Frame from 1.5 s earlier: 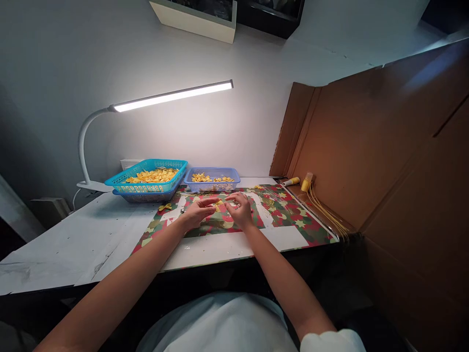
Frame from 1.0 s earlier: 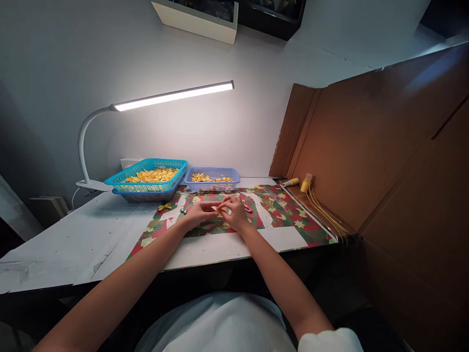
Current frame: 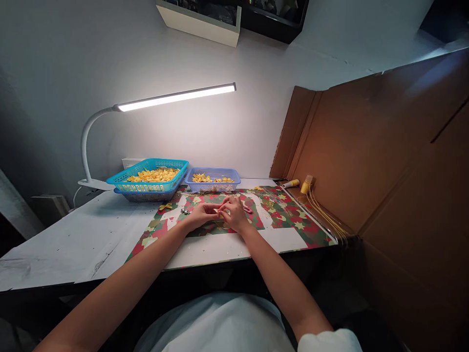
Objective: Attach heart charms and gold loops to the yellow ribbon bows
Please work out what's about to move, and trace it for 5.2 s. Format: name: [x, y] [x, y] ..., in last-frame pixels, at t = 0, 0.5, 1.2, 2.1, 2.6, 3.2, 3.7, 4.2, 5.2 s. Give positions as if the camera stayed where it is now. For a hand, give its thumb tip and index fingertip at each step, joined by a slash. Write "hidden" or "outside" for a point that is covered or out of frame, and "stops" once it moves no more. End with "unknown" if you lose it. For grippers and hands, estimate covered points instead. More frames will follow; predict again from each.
thin gold loop thread: hidden hidden [240, 201] [233, 203] [227, 203] [216, 206] stops
small metallic charm: hidden hidden hidden hidden [201, 204] [211, 204] [215, 205] [212, 200] [209, 205]
left hand: [223, 217]/[227, 210] [222, 216]/[226, 208] [221, 213]/[220, 214] [210, 207]/[210, 200] [204, 205]/[203, 202] [214, 204]/[216, 203] [216, 205]/[217, 204] [213, 200]/[213, 200] [213, 208]/[212, 206]
right hand: [219, 211]/[218, 214] [221, 211]/[219, 212] [262, 187]/[259, 189] [244, 190]/[247, 191] [231, 199]/[231, 199] [216, 208]/[215, 210] [217, 208]/[216, 211] [220, 207]/[220, 210] [220, 209]/[215, 210]

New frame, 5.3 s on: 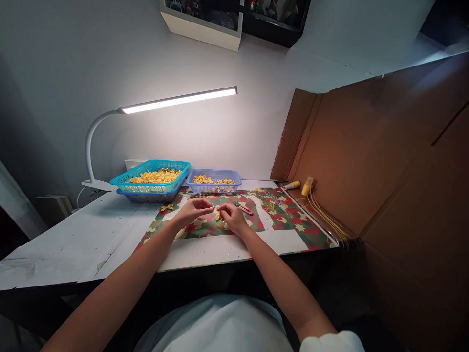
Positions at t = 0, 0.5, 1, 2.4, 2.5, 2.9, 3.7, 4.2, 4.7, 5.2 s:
yellow ribbon bow: [218, 216] [218, 216] [218, 216] [218, 216] [218, 216] [218, 216] [221, 210] stops
thin gold loop thread: [216, 208] [216, 208] [217, 208] [217, 208] [217, 208] [216, 208] [230, 200] hidden hidden hidden
right hand: [221, 211]/[216, 212] [220, 212]/[216, 211] [221, 212]/[217, 212] [218, 213]/[218, 212] [218, 213]/[218, 212] [218, 209]/[218, 212] [235, 186]/[233, 200] [226, 205]/[231, 214] [223, 209]/[227, 218] [222, 210]/[227, 220]

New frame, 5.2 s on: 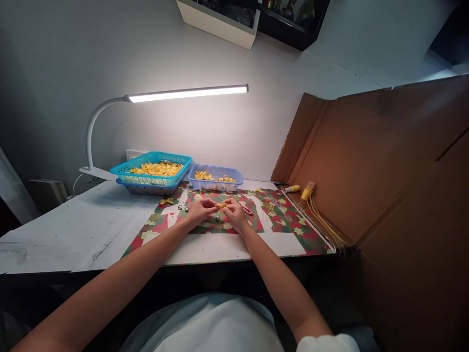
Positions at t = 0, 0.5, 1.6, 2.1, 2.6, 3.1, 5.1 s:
yellow ribbon bow: [222, 205] [221, 206] [219, 206] [219, 207] [221, 215] [221, 209] [221, 225]
thin gold loop thread: hidden hidden hidden hidden [233, 199] [229, 195] [231, 209]
left hand: [219, 204]/[218, 206] [218, 204]/[218, 205] [217, 202]/[217, 202] [222, 210]/[217, 211] [220, 208]/[220, 208] [222, 209]/[222, 209] [221, 228]/[223, 230]
right hand: [223, 208]/[227, 218] [222, 209]/[226, 218] [218, 208]/[222, 211] [221, 205]/[220, 209] [245, 179]/[243, 184] [232, 176]/[234, 178] unknown

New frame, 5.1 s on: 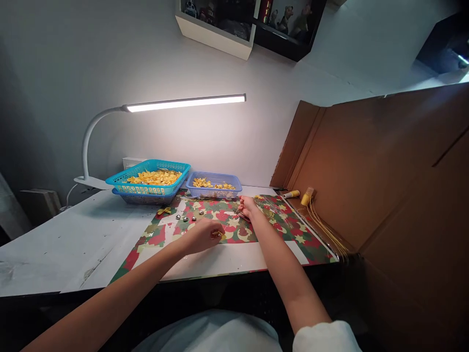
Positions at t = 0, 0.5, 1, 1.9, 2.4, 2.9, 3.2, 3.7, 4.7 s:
thin gold loop thread: [232, 219] [219, 216] [210, 227] [210, 227] [210, 227] [210, 227] [213, 226] [216, 224] [220, 223]
left hand: [221, 238]/[223, 240] [227, 249]/[223, 246] [195, 225]/[195, 229] [196, 229]/[198, 233] [191, 221]/[193, 223] [189, 206]/[186, 209] [176, 201]/[177, 212] [200, 202]/[199, 212] [213, 208]/[212, 203]

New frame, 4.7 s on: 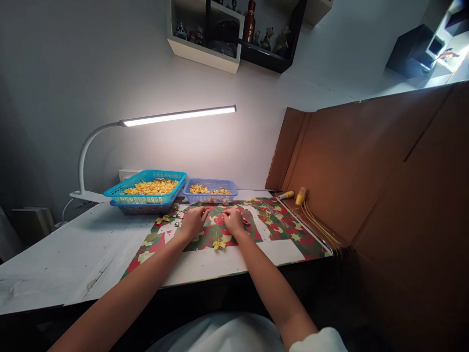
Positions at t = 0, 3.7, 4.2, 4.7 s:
right hand: [222, 212]/[221, 213] [212, 211]/[218, 213] stops

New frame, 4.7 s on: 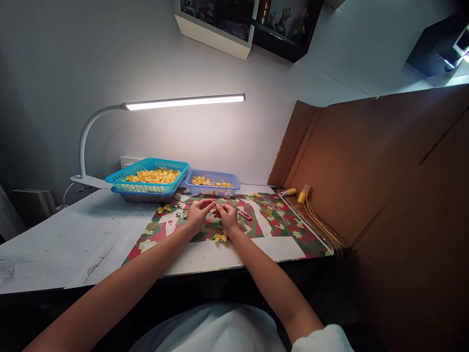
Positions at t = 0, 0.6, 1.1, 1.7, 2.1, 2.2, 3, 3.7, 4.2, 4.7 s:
left hand: [213, 199]/[213, 197] [215, 200]/[217, 199] [214, 201]/[214, 204] [216, 208]/[212, 214] [216, 207]/[213, 209] [216, 207]/[213, 208] [218, 208]/[213, 213] stops

